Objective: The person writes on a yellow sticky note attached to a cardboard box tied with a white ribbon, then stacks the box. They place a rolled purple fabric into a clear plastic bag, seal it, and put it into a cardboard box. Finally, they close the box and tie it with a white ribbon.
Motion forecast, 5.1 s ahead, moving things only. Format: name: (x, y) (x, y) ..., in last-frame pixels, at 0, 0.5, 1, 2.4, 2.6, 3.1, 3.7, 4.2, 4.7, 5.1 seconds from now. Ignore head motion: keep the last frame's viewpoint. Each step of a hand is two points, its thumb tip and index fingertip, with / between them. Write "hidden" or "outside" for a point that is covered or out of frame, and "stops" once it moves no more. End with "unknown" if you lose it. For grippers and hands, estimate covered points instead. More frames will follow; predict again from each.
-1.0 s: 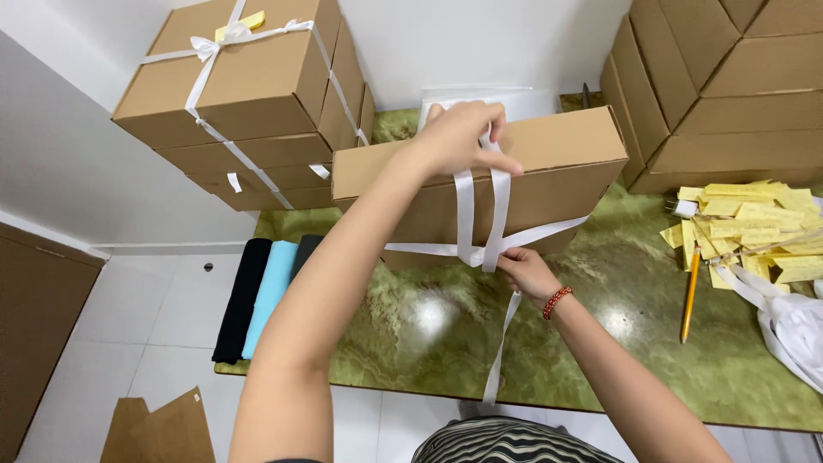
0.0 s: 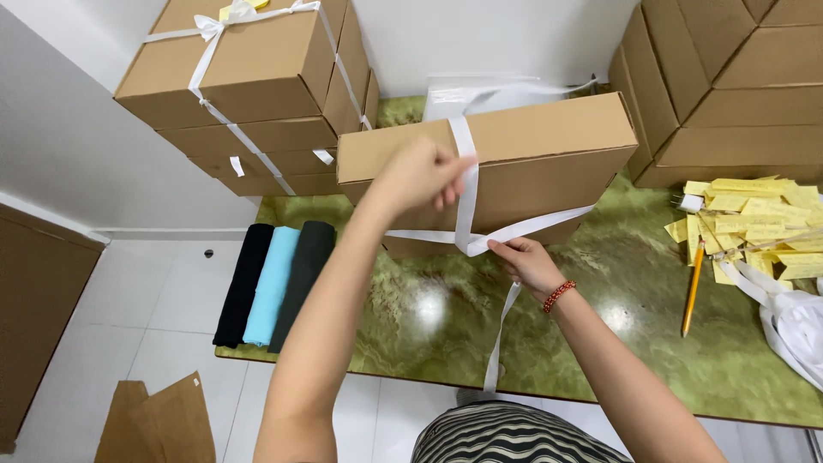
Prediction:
long white ribbon: (471, 243) (469, 244) (469, 241) (484, 246) (483, 245) (470, 240) (483, 236) (482, 222) (482, 224) (477, 230)
left hand: (471, 160)/(460, 194) (469, 219)/(468, 212) (465, 235)/(465, 233) (480, 235)/(473, 232) (480, 236)/(473, 232) (465, 239)/(461, 237) (474, 155)/(477, 158) (466, 110)/(461, 120) (481, 118)/(475, 97) (500, 198)/(483, 127)
right hand: (488, 244)/(490, 253) (489, 241)/(494, 261) (515, 242)/(516, 265) (501, 291)/(503, 259) (484, 272)/(500, 241) (492, 242)/(487, 251) (486, 245)/(483, 251) (487, 241)/(484, 244) (482, 247)/(480, 251) (479, 255)/(479, 257)

